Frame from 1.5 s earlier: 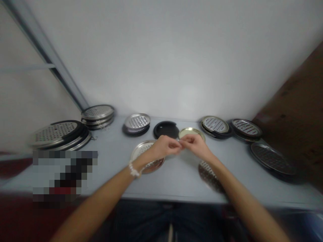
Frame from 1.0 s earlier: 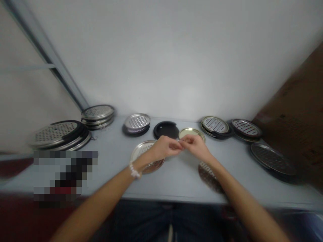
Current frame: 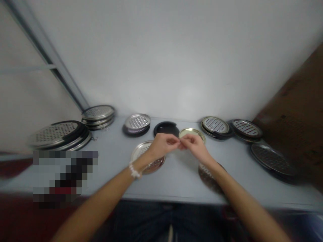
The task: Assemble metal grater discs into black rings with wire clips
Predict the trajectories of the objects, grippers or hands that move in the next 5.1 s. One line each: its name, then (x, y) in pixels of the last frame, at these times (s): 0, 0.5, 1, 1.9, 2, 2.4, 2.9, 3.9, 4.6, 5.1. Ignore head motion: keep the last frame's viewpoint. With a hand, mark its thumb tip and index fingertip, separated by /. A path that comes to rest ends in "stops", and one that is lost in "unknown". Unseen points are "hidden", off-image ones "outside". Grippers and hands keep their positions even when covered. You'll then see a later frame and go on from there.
left hand: (180, 145)/(181, 144) (182, 143)/(181, 144) (182, 143)/(182, 144) (180, 145)/(181, 146) (181, 145)/(180, 146) (179, 145)/(180, 146) (175, 145)/(176, 145) (175, 146)/(175, 147) (175, 146)/(176, 145) (180, 145)/(181, 147)
right hand: (179, 139)/(180, 144) (180, 139)/(179, 143) (178, 140)/(181, 148) (177, 141)/(180, 149) (177, 141)/(181, 150) (178, 141)/(181, 150) (180, 144)/(180, 151) (180, 146)/(179, 151) (180, 145)/(180, 150) (178, 143)/(177, 147)

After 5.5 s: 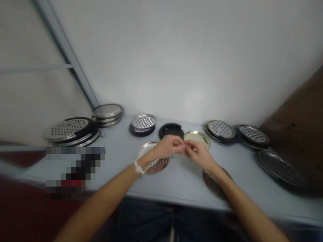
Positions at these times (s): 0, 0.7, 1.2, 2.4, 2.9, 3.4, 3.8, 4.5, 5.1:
left hand: (188, 148)/(186, 149) (184, 149)/(184, 149) (181, 147)/(180, 150) (183, 145)/(181, 148) (184, 142)/(184, 144) (183, 144)/(181, 146) (184, 143)/(183, 145) (184, 143)/(182, 145) (183, 144)/(181, 147)
right hand: (185, 146)/(181, 149) (186, 147)/(184, 152) (186, 144)/(186, 145) (186, 141)/(187, 144) (190, 138)/(191, 140) (185, 142)/(186, 145) (188, 139)/(190, 141) (189, 139)/(190, 142) (186, 141)/(188, 144)

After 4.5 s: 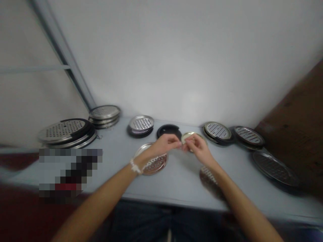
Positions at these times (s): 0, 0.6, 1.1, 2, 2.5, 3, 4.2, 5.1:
small wire clip: (183, 143) (180, 145) (179, 144) (183, 145) (181, 146) (181, 146) (181, 145) (175, 151)
left hand: (181, 144)/(179, 146) (180, 145)/(178, 148) (179, 146)/(177, 149) (182, 150)/(183, 148) (179, 148)/(178, 151) (179, 148)/(180, 149) (179, 146)/(179, 148) (175, 152)/(172, 152)
right hand: (185, 140)/(187, 143) (183, 143)/(184, 145) (182, 145)/(182, 148) (181, 146)/(185, 145) (181, 146)/(182, 146) (183, 145)/(184, 145) (181, 144)/(183, 145) (216, 191)/(208, 176)

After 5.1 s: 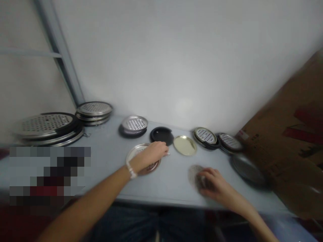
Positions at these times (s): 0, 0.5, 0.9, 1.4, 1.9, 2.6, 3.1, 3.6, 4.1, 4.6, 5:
small wire clip: (168, 153) (168, 153) (168, 153) (168, 153) (169, 153) (169, 153) (168, 153) (168, 153) (168, 153) (168, 150) (161, 135)
round wire mesh disc: (201, 179) (197, 174) (197, 173) (197, 174) (191, 142) (185, 145) stops
left hand: (168, 154)/(165, 154) (169, 153)/(165, 154) (169, 153)/(165, 153) (168, 153)/(165, 154) (169, 153)/(165, 154) (169, 153)/(165, 154) (168, 152)/(166, 153) (169, 152)/(166, 154) (169, 152)/(166, 154) (168, 150)/(166, 152) (160, 136)/(162, 136)
right hand: (203, 190)/(198, 176) (198, 186)/(194, 174) (199, 185)/(197, 179) (199, 186)/(198, 181) (189, 150)/(191, 147) (185, 146)/(186, 149) (185, 151)/(185, 149) (184, 149)/(185, 146) (183, 151)/(184, 148) (189, 144)/(187, 143) (192, 146)/(189, 141)

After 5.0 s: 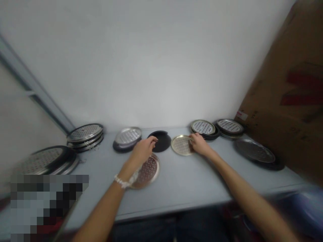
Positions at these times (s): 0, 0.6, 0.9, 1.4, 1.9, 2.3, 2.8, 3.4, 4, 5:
small wire clip: (155, 141) hidden hidden hidden hidden hidden hidden hidden (147, 131) (155, 139)
perforated silver grater disc: (143, 170) (143, 170) (142, 170) (169, 149) (179, 148) (180, 148) (182, 149) (180, 141) (173, 145) (176, 148)
round black plastic holder: (159, 141) (159, 141) (159, 141) (159, 141) (159, 141) (159, 141) (159, 141) (159, 141) (157, 141) (170, 146)
left hand: (155, 143)/(157, 141) (143, 171)/(143, 171) (149, 186)/(145, 188) (157, 139)/(154, 146) (166, 142)/(164, 148) (168, 144)/(165, 149) (171, 139)/(170, 149) (168, 136)/(169, 146) (152, 136)/(152, 133) (161, 142)/(162, 146)
right hand: (192, 141)/(188, 138) (190, 142)/(188, 140) (192, 145)/(189, 137) (191, 142)/(189, 142) (189, 138)/(189, 141) (188, 139)/(189, 141) (184, 136)/(185, 136) (184, 136)/(183, 138) (182, 140)/(184, 140) (185, 141)/(185, 142)

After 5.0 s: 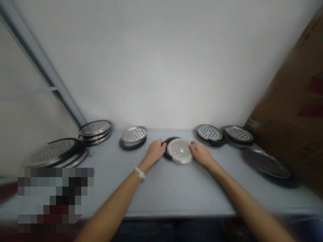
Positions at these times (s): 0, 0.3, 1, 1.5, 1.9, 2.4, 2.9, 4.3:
small wire clip: (160, 140) (161, 140) hidden hidden hidden hidden hidden (182, 146)
round black plastic holder: (175, 149) (175, 149) (180, 152) (176, 147) (176, 147) (182, 145) (182, 152) (173, 153)
left hand: (166, 144)/(166, 147) (166, 144)/(166, 149) (173, 148)/(173, 152) (165, 144)/(167, 150) (166, 145)/(166, 151) (170, 138)/(171, 150) (168, 142)/(168, 148) (183, 155)/(184, 156)
right hand: (190, 145)/(189, 146) (190, 145)/(190, 146) (190, 145)/(193, 149) (184, 148)/(185, 136) (186, 145)/(185, 136) (195, 137)/(197, 145) (191, 140)/(194, 142) (182, 147)/(181, 149)

